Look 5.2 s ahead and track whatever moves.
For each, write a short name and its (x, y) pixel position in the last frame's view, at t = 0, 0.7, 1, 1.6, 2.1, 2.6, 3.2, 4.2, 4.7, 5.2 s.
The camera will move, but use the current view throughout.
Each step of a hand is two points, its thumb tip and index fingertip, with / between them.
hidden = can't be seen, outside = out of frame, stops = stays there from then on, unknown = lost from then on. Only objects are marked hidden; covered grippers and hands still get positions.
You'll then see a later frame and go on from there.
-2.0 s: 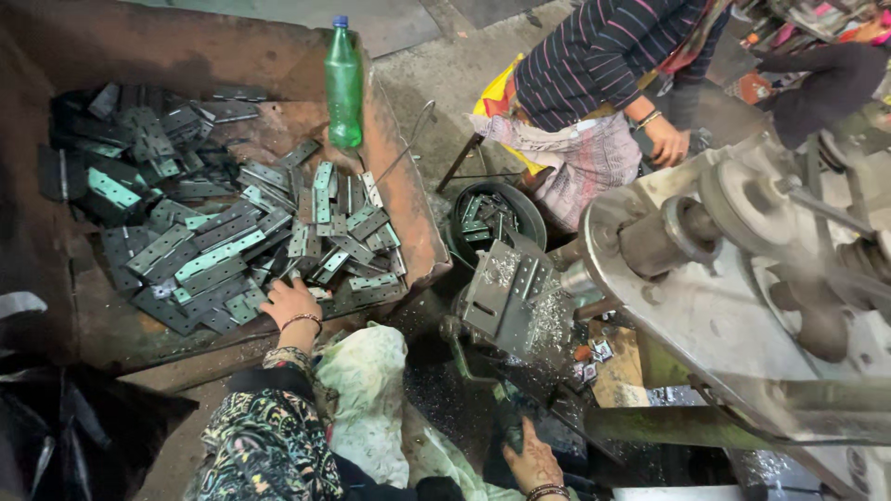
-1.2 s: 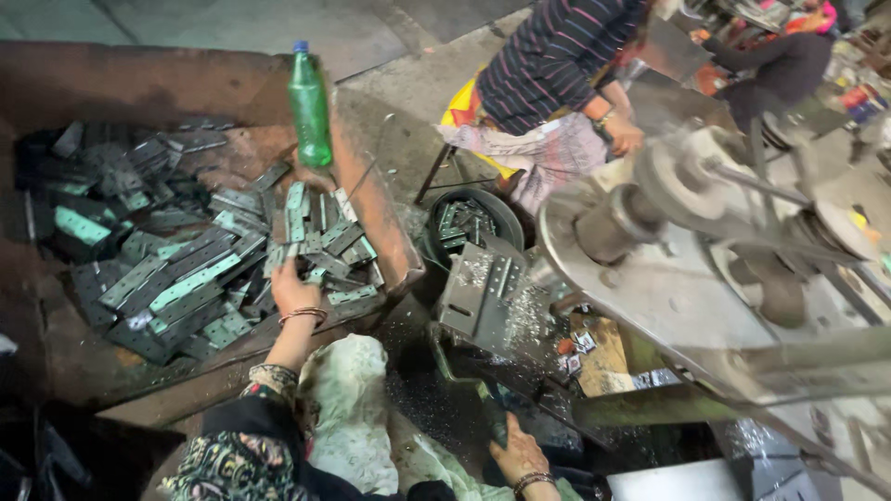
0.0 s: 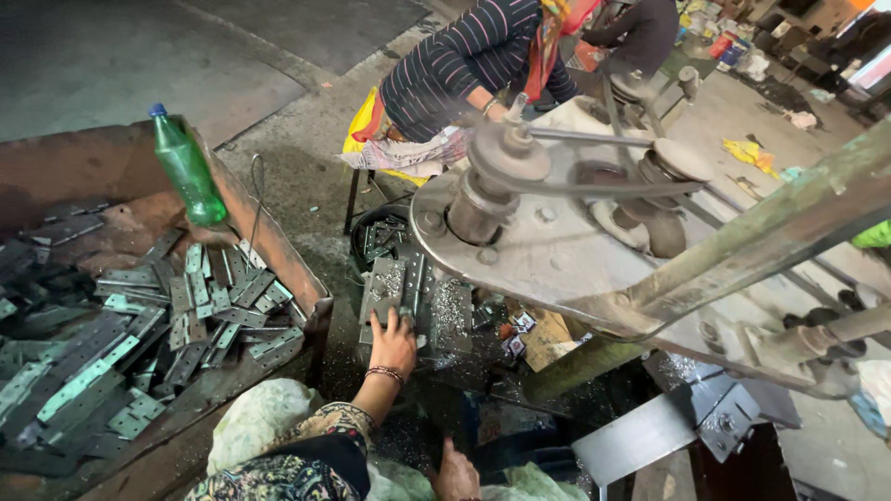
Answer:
steel hinge: (409, 295) (407, 301) (408, 292) (408, 286) (407, 279) (409, 278) (411, 348) (416, 327) (414, 308) (412, 303)
left hand: (414, 339)/(409, 330) (411, 351)/(409, 338) (413, 336)/(410, 329) (413, 321)/(412, 309) (412, 311)/(410, 302) (412, 300)/(415, 284) (400, 378)/(403, 364) (402, 346)/(401, 329) (416, 344)/(409, 340) (412, 337)/(411, 326)
right hand: (428, 466)/(452, 425) (421, 465)/(445, 424) (442, 460)/(457, 420) (445, 463)/(458, 422) (437, 467)/(455, 426) (422, 471)/(443, 430) (436, 455)/(453, 418) (427, 366)/(418, 346) (435, 461)/(452, 420) (443, 462)/(458, 419)

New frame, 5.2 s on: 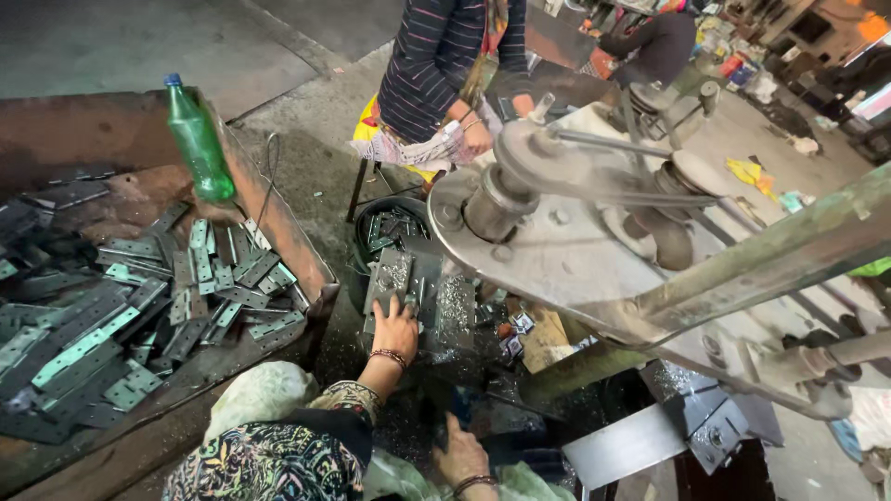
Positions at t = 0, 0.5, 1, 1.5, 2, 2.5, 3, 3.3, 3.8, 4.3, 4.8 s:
steel hinge: hidden hidden hidden hidden hidden (28, 416) (143, 381) (325, 300) (410, 308) (408, 293) (412, 278)
drill press lever with dark grip: (440, 420) (439, 424) (433, 430) (429, 445) (455, 413) (462, 413) (445, 414) (436, 408) (432, 410) (424, 439) (427, 440)
left hand: (413, 329)/(412, 318) (415, 318)/(415, 306) (414, 326)/(414, 310) (416, 319)/(420, 307) (229, 328)/(214, 325) (81, 385)/(13, 411) (142, 368)/(123, 372) (333, 316)/(331, 297) (409, 352)/(410, 334) (404, 340)/(405, 323) (413, 323)/(414, 309)
right hand: (434, 455)/(452, 414) (436, 457)/(454, 413) (428, 463)/(451, 420) (417, 463)/(440, 421) (455, 440)/(470, 399) (459, 436)/(470, 393) (444, 444)/(459, 407) (433, 441)/(450, 406) (429, 443)/(448, 405) (409, 462)/(435, 421) (421, 459)/(442, 415)

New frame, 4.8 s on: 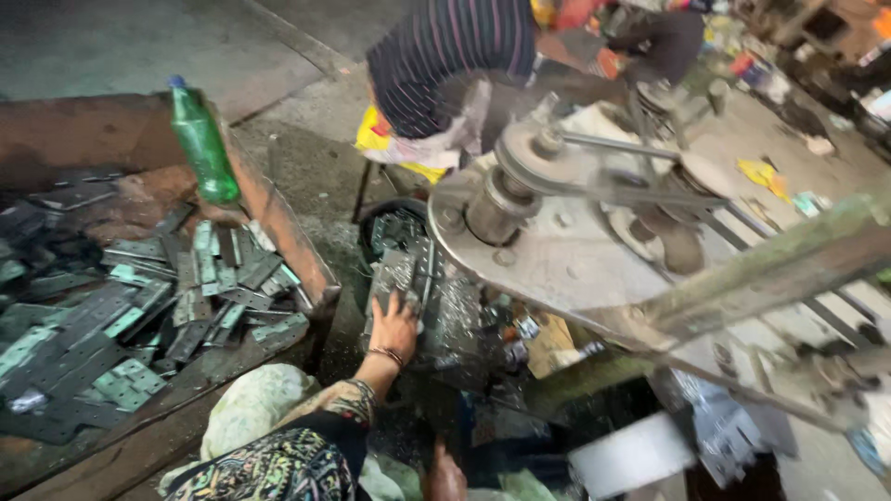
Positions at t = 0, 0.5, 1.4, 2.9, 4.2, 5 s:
steel hinge: (415, 281) (417, 278) (420, 271) (417, 323) (417, 295) (420, 277)
drill press lever with dark grip: (429, 445) (428, 449) (430, 440) hidden (430, 448) (442, 426)
left hand: (415, 327)/(417, 312) (416, 310)/(417, 295) (420, 301)/(420, 288) (410, 338)/(409, 318) (415, 322)/(417, 306) (422, 302)/(421, 291)
right hand: (423, 464)/(444, 419) (420, 462)/(449, 419) (421, 469)/(448, 426) (424, 369)/(420, 340) (421, 468)/(441, 427) (434, 465)/(451, 421)

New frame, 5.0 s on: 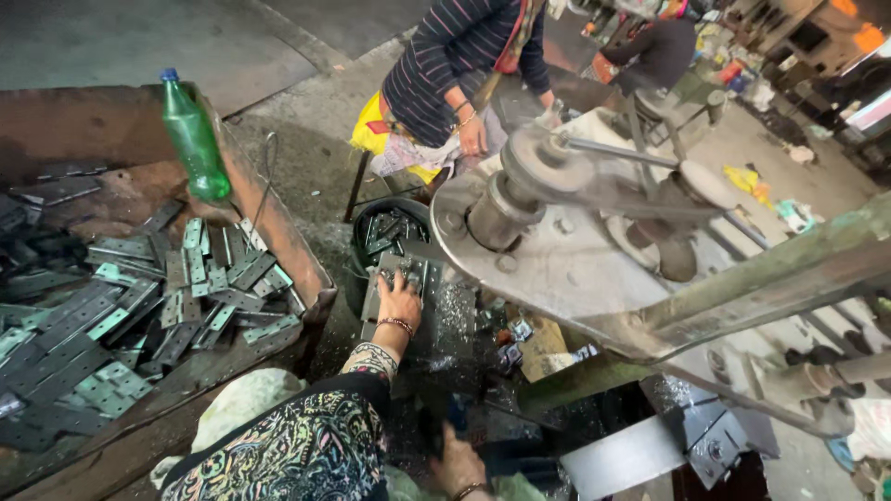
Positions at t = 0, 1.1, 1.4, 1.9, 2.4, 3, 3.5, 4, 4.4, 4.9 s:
steel hinge: hidden (111, 381) (109, 383) (242, 289) (414, 315) (418, 297) (419, 292) (416, 286) (414, 284) (415, 279)
drill press lever with dark grip: (436, 429) (460, 415) (460, 419) (445, 416) (434, 415) (432, 428) (422, 448) (429, 432) (432, 432) (426, 448)
left hand: (418, 304)/(417, 293) (139, 377)/(104, 366) (139, 376)/(79, 380) (270, 300)/(224, 278) (422, 362)/(420, 347) (422, 343)/(418, 328) (423, 340)/(418, 323) (412, 328)/(413, 316) (414, 322)/(415, 303) (415, 312)/(416, 299)
right hand: (427, 468)/(444, 423) (459, 440)/(471, 398) (456, 442)/(466, 397) (445, 446)/(461, 407) (432, 448)/(449, 409) (430, 461)/(447, 418) (411, 466)/(438, 426) (426, 464)/(444, 425) (428, 468)/(447, 424) (417, 468)/(441, 426)

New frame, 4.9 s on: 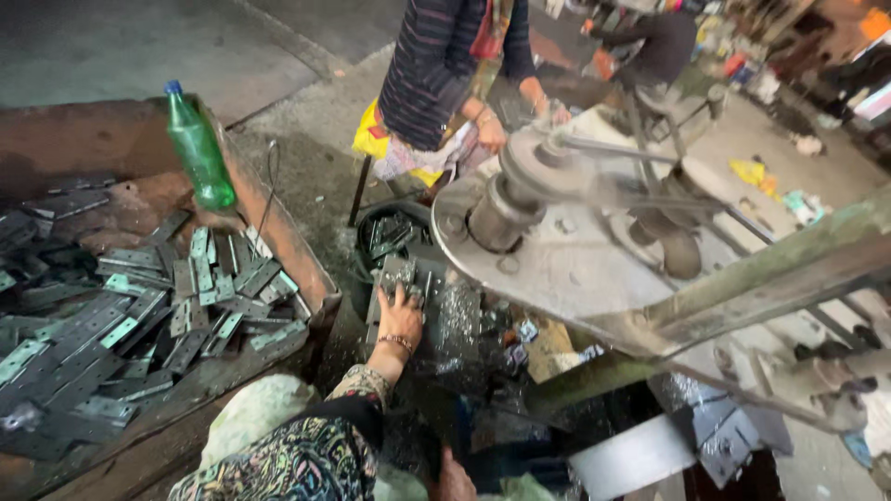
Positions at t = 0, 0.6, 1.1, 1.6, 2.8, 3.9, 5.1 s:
steel hinge: (419, 283) (420, 280) (418, 348) (451, 347) (416, 315) (418, 297) hidden
drill press lever with dark grip: (434, 451) (432, 460) (439, 423) hidden (433, 458) (428, 455) (463, 423)
left hand: (419, 316)/(420, 302) (421, 304)/(422, 291) (404, 380)/(405, 367) (430, 345)/(429, 334) (418, 346)/(412, 338) (418, 332)/(416, 322) (154, 367)/(129, 347)
right hand: (426, 471)/(449, 429) (427, 481)/(447, 440) (435, 456)/(453, 418) (464, 362)/(476, 350) (428, 480)/(450, 431) (416, 476)/(442, 432) (456, 442)/(471, 398)

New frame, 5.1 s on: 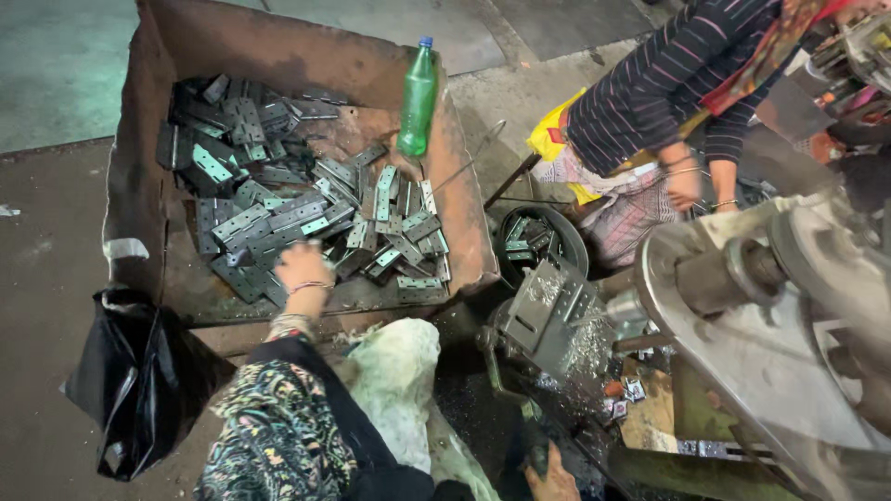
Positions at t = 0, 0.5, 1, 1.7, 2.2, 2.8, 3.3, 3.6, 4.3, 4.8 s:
steel hinge: hidden (274, 250) (473, 265) (552, 307) (551, 308) (556, 303) (552, 300) (558, 298) (562, 293) (557, 302)
drill press lever with dark grip: (536, 445) (540, 449) (523, 440) (513, 432) (497, 449) (506, 444) (491, 451) (511, 443) stops
left hand: (324, 264)/(314, 240) (292, 263)/(276, 232) (475, 287)/(471, 271) (537, 354)/(538, 340) (531, 354)/(538, 338) (536, 346)/(537, 332) (534, 344)/(532, 334) (543, 332)/(546, 319) (552, 320)/(554, 310) (547, 328)/(552, 315)
right hand: (523, 459)/(553, 427) (518, 456)/(550, 427) (511, 466)/(537, 442) (500, 463)/(528, 436) (480, 468)/(516, 445) (491, 473)/(524, 446) (475, 460)/(513, 437) (498, 469)/(525, 446) (490, 471)/(520, 450) (499, 472)/(526, 445)

